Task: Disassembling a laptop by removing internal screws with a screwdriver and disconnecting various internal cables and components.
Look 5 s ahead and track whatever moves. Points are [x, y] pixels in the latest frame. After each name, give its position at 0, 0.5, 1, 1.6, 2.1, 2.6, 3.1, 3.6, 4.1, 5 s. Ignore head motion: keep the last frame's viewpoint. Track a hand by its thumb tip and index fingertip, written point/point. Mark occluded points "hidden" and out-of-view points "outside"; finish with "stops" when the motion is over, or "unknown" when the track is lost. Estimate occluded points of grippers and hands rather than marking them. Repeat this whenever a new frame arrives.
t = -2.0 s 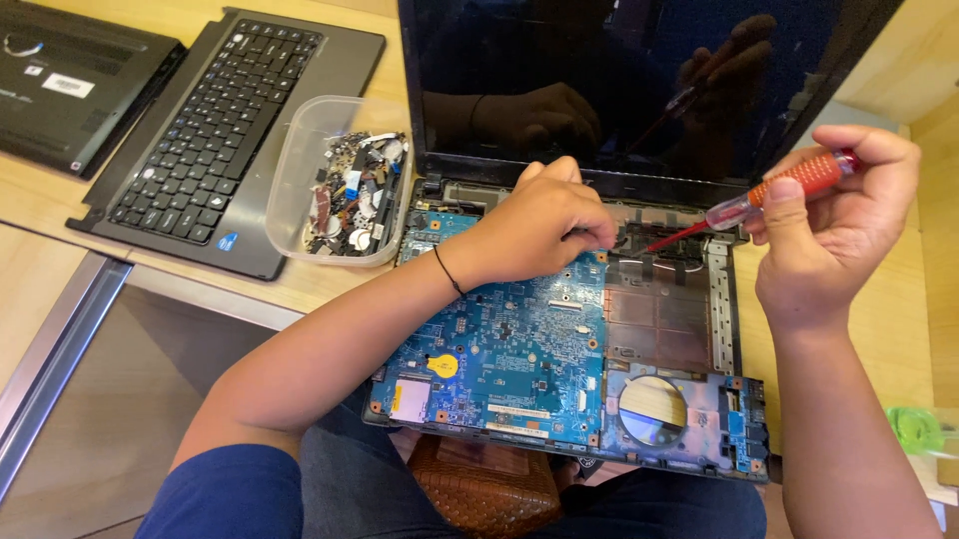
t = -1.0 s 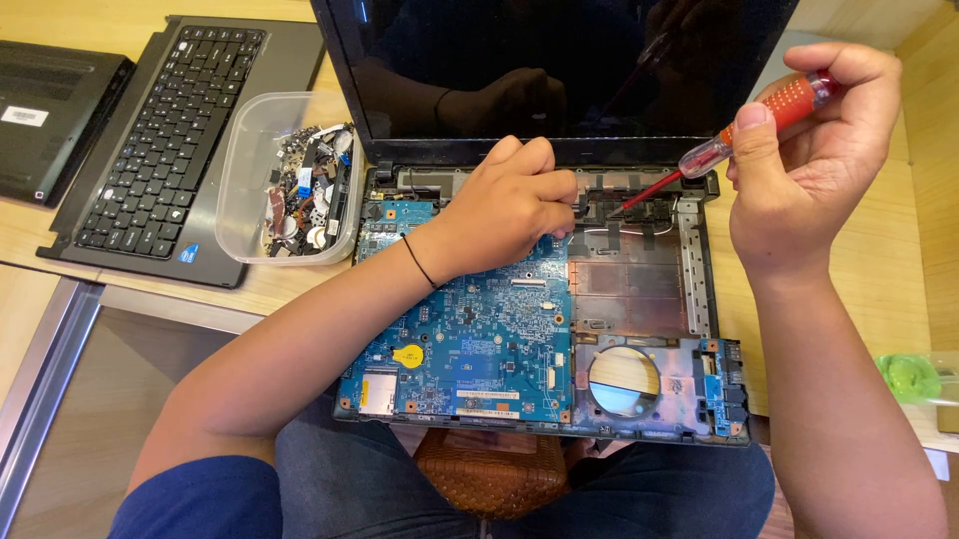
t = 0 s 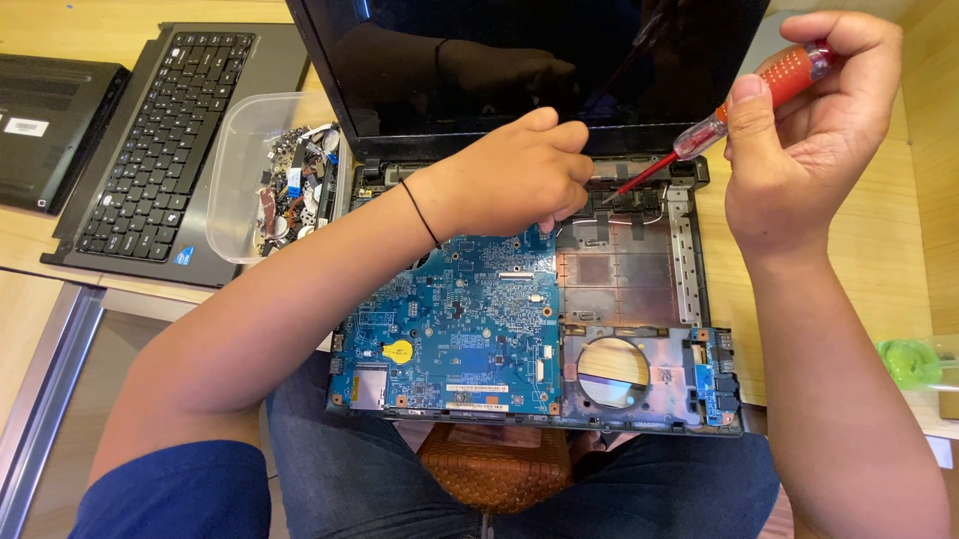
red-orange screwdriver: [722, 118] [664, 133] [618, 156] [613, 160] [599, 121] [566, 155] stops
left hand: [558, 219]/[545, 218] [541, 226]/[547, 224] [531, 232]/[540, 228] [532, 229]/[536, 229] [582, 196]/[545, 156] [581, 204]/[564, 162] [561, 187]/[552, 147] [550, 177]/[556, 152] [551, 180]/[553, 157] [566, 197]/[556, 161]
right hand: [749, 78]/[794, 37] [684, 102]/[716, 64] [631, 142]/[661, 97] [624, 157]/[657, 102] [547, 120]/[604, 115] [549, 178]/[566, 109] [568, 158]/[570, 101] [565, 169]/[567, 99] [564, 164]/[565, 96] [555, 174]/[564, 108]

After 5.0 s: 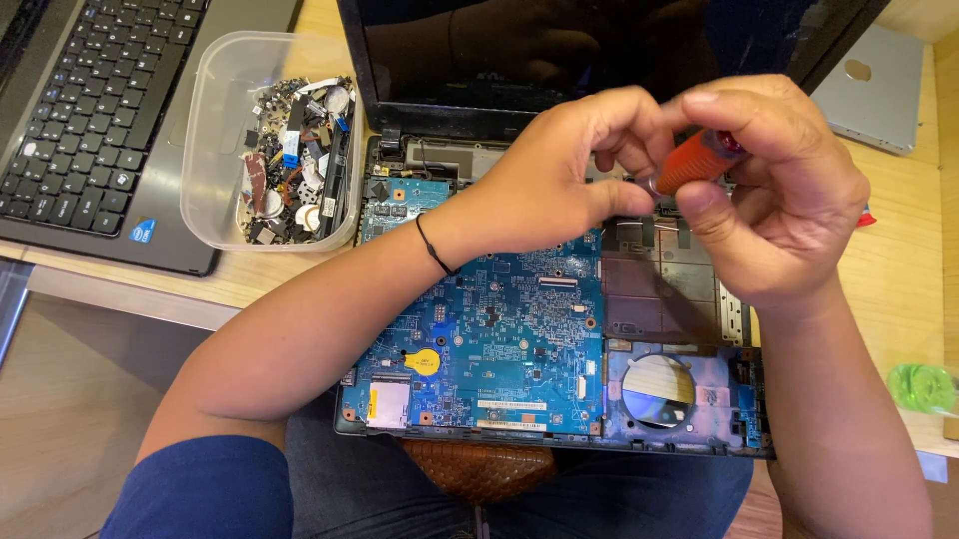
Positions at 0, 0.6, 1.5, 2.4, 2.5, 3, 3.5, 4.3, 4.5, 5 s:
red-orange screwdriver: [674, 171] [733, 124] [727, 128] [666, 160] [663, 160] [671, 159] [665, 166] [660, 156] stops
left hand: [655, 210]/[656, 168] [607, 189]/[614, 183] [593, 227]/[601, 217] [526, 212]/[561, 227] [527, 213]/[560, 229] [524, 215]/[558, 229] [546, 264]/[556, 237] [543, 264]/[554, 235] [542, 264]/[552, 237] [545, 264]/[548, 241]
right hand: [671, 189]/[694, 110] [720, 98]/[807, 39] [720, 103]/[808, 42] [655, 153]/[724, 75] [652, 155]/[723, 75] [659, 153]/[731, 78] [664, 168]/[724, 78] [652, 164]/[708, 82] stops

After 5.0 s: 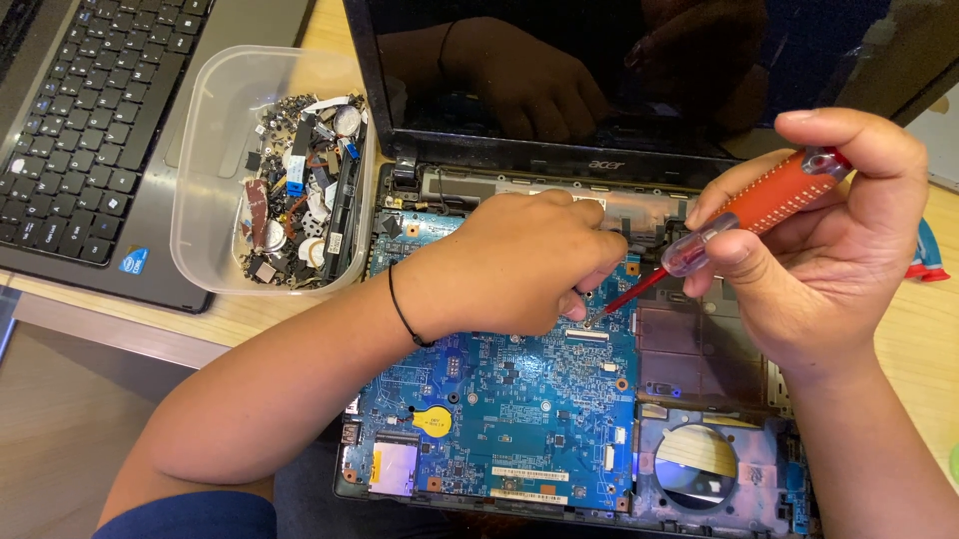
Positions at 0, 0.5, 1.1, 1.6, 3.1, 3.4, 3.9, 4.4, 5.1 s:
red-orange screwdriver: [724, 229] [716, 226] [714, 233] [731, 235] [686, 322] [682, 326] [676, 329] [667, 314] [672, 306]
left hand: [572, 312]/[577, 289] [573, 310]/[578, 289] [587, 321]/[584, 288] [582, 320]/[583, 288] [685, 391]/[667, 315] [656, 352]/[670, 292] [647, 374]/[644, 308] [648, 353]/[662, 328] [655, 357]/[648, 298]
right hand: [718, 237]/[800, 141] [711, 233]/[785, 138] [706, 244]/[786, 142] [723, 254]/[807, 149] [667, 343]/[717, 291] [686, 347]/[712, 298] [692, 341]/[703, 302] [662, 345]/[694, 282] [680, 324]/[703, 285]

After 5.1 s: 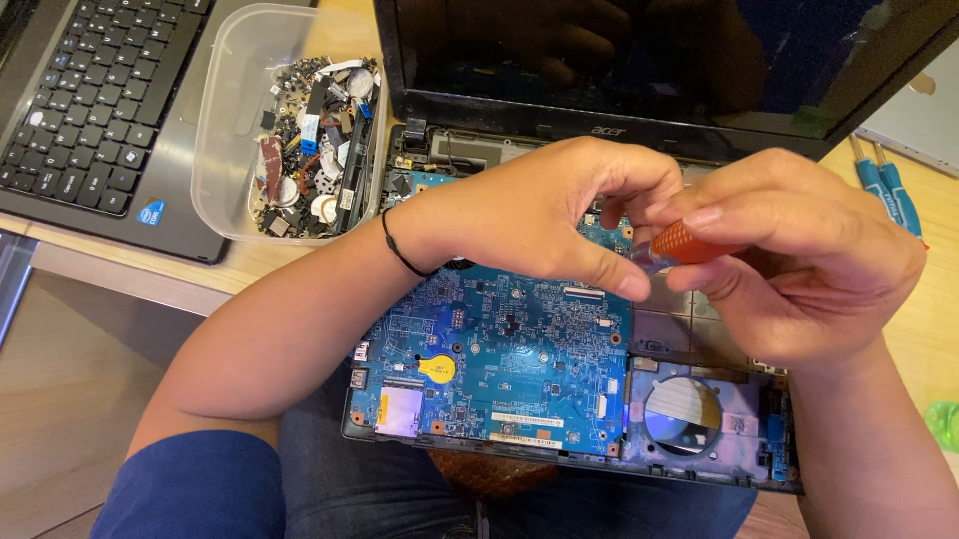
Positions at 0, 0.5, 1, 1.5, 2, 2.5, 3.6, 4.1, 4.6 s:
red-orange screwdriver: [667, 247] [662, 242] [683, 252] [672, 248] [786, 162] [707, 197] [617, 261] [634, 260] [641, 279]
left hand: [650, 296]/[644, 242] [638, 267]/[657, 237] [660, 307]/[665, 252] [653, 297]/[656, 242] [640, 165]/[671, 154] [571, 248]/[585, 257] [630, 292]/[627, 251] [630, 278]/[610, 245] [630, 304]/[612, 263]
right hand: [673, 263]/[696, 224] [682, 264]/[677, 189] [675, 294]/[720, 201] [645, 280]/[700, 221] [825, 150]/[908, 45] [718, 198]/[777, 103] [636, 276]/[655, 236] [676, 284]/[626, 226] [662, 326]/[634, 267]

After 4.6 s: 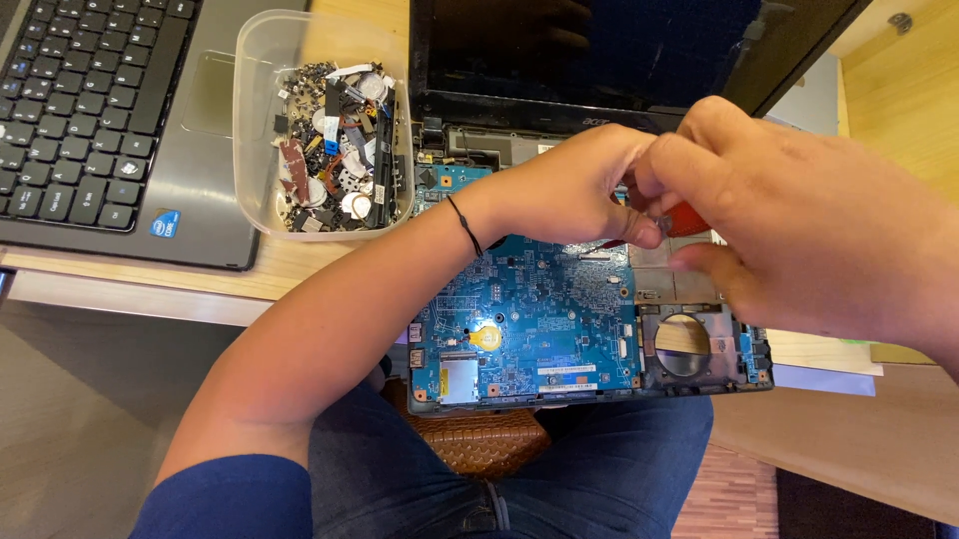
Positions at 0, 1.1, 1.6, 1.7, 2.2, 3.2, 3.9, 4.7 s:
red-orange screwdriver: [671, 223] [674, 217] [718, 236] [711, 238] [704, 234] [697, 232] [700, 218] [741, 219]
left hand: [659, 247]/[649, 213] [662, 238]/[666, 204] [589, 224]/[616, 231] [571, 212]/[604, 229] [559, 196]/[591, 216] [556, 200]/[580, 221] [644, 255]/[644, 238] [629, 238]/[636, 230]
right hand: [692, 256]/[667, 214] [653, 235]/[674, 220] [701, 252]/[704, 238] [695, 253]/[700, 239] [689, 250]/[694, 236] [685, 250]/[689, 234] [663, 230]/[667, 225] [763, 224]/[789, 197]

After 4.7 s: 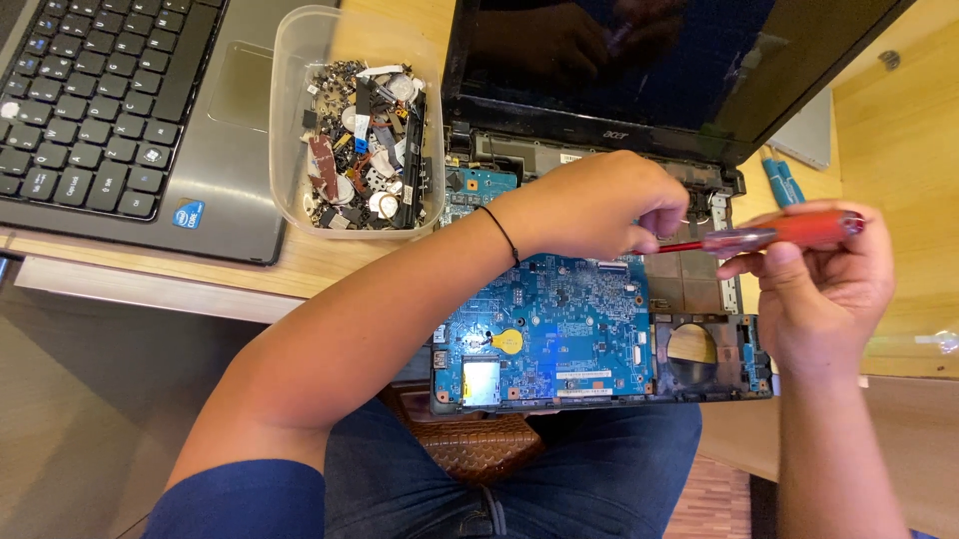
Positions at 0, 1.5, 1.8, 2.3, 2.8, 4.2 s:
red-orange screwdriver: [752, 237] [775, 256] [775, 259] [775, 260] [772, 260] [761, 264]
left hand: [643, 250]/[651, 243] [607, 253]/[614, 244] [589, 221]/[591, 228] [534, 219]/[551, 235] [522, 230]/[537, 250] [534, 186]/[549, 198]
right hand: [774, 242]/[798, 218] [807, 258]/[809, 245] [807, 259]/[806, 245] [806, 260]/[807, 244] [804, 261]/[803, 243] [797, 265]/[801, 240]

